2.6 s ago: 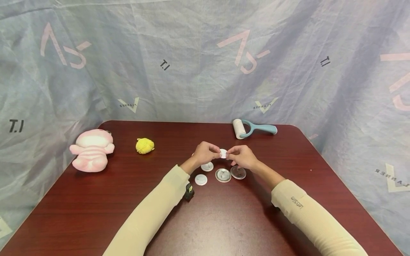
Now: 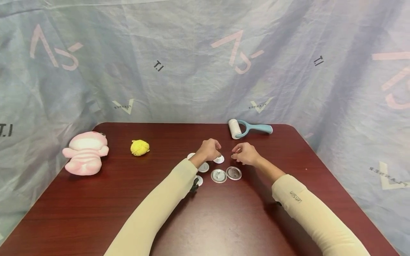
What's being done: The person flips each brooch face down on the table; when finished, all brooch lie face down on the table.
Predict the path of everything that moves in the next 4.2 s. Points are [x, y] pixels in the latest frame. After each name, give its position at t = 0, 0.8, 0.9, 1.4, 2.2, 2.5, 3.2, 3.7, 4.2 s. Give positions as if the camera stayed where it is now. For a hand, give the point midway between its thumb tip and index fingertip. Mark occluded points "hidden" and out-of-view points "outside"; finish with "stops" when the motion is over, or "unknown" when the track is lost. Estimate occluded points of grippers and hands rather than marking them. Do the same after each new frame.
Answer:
left hand: [222, 151] [239, 148] [239, 149] [239, 150] [238, 151] [238, 147] [241, 145] [238, 148] [236, 150]
right hand: [234, 154] [250, 149] [250, 148] [248, 149] [246, 150] [247, 149] [249, 148] [248, 147] [246, 149]

